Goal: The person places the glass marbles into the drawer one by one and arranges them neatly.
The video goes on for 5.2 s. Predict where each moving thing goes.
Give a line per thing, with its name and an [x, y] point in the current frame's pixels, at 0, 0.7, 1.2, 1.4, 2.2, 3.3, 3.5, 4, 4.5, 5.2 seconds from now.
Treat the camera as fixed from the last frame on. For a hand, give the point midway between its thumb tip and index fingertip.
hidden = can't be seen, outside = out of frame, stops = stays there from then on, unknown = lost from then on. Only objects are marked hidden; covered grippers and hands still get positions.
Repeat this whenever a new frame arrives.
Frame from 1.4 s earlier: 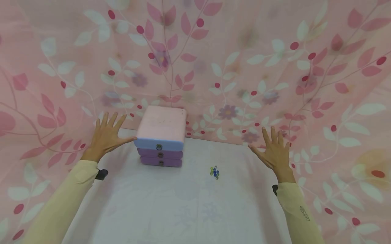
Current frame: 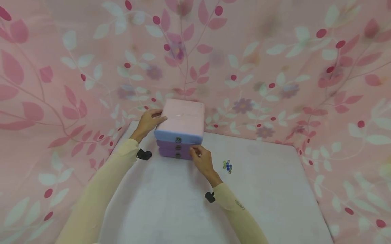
purple plastic drawer: [178, 147] [178, 147] [178, 147] [178, 147] [181, 146] [181, 146] [180, 148] [179, 149] [179, 154] [177, 158]
left hand: [162, 113] [164, 114] [164, 122] [164, 123] [165, 120] [163, 117] [163, 117] [163, 117] [164, 118] [166, 120]
right hand: [189, 150] [179, 152] [178, 152] [178, 152] [178, 151] [177, 152] [176, 155] [175, 159] [174, 167] [172, 176]

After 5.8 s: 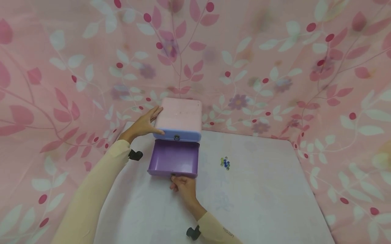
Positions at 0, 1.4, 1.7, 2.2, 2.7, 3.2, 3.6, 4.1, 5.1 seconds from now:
clear glass marble: [226, 158] [226, 158] [226, 158] [226, 158] [227, 157] [227, 157] [228, 157] [222, 152] [190, 153]
right hand: [170, 180] [183, 187] [201, 179] [223, 155] [224, 156] [226, 157] [226, 157] [221, 152] [188, 154]

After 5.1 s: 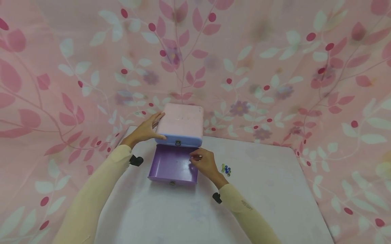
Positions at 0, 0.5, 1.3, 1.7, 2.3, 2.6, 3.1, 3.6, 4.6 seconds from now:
clear glass marble: [191, 158] [182, 169] [180, 175] [180, 174] hidden hidden hidden hidden hidden
right hand: [189, 159] [181, 169] [178, 176] [178, 176] [178, 171] [187, 164] [205, 155] [223, 158] [229, 167]

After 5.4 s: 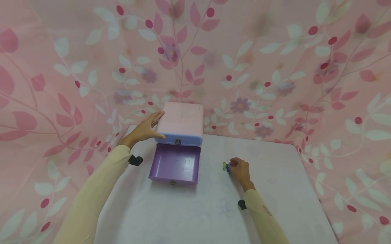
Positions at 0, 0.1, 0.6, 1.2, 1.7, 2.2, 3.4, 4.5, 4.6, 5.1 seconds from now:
dark blue glass marble: [230, 165] [230, 165] [220, 158] [202, 154] [192, 160] [183, 168] [182, 173] [187, 180] stops
right hand: [230, 165] [229, 164] [218, 157] [201, 155] [190, 160] [181, 168] [181, 174] [198, 156] [204, 156] [222, 158]

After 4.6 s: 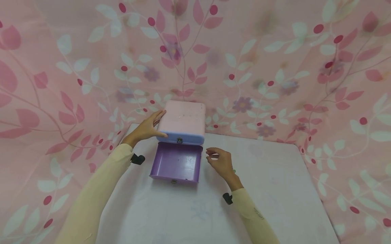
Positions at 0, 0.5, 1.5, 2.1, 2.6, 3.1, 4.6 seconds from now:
greenish glass marble: [235, 171] [235, 171] [235, 171] [234, 169] [233, 167] [232, 166] [212, 153]
right hand: [206, 155] [224, 157] [236, 168] [233, 168] [232, 166] [232, 165] [212, 151]

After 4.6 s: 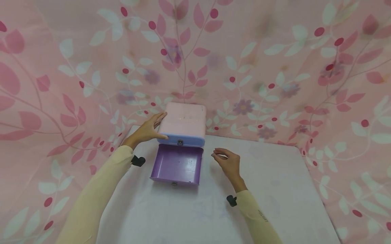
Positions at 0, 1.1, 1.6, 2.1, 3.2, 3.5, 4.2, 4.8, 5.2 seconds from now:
greenish glass marble: [213, 155] [193, 164] [188, 170] [186, 175] [185, 179] [185, 180] [187, 183] stops
right hand: [213, 153] [192, 163] [186, 170] [184, 178] [182, 177] [185, 172] [213, 161] [232, 168] [233, 172]

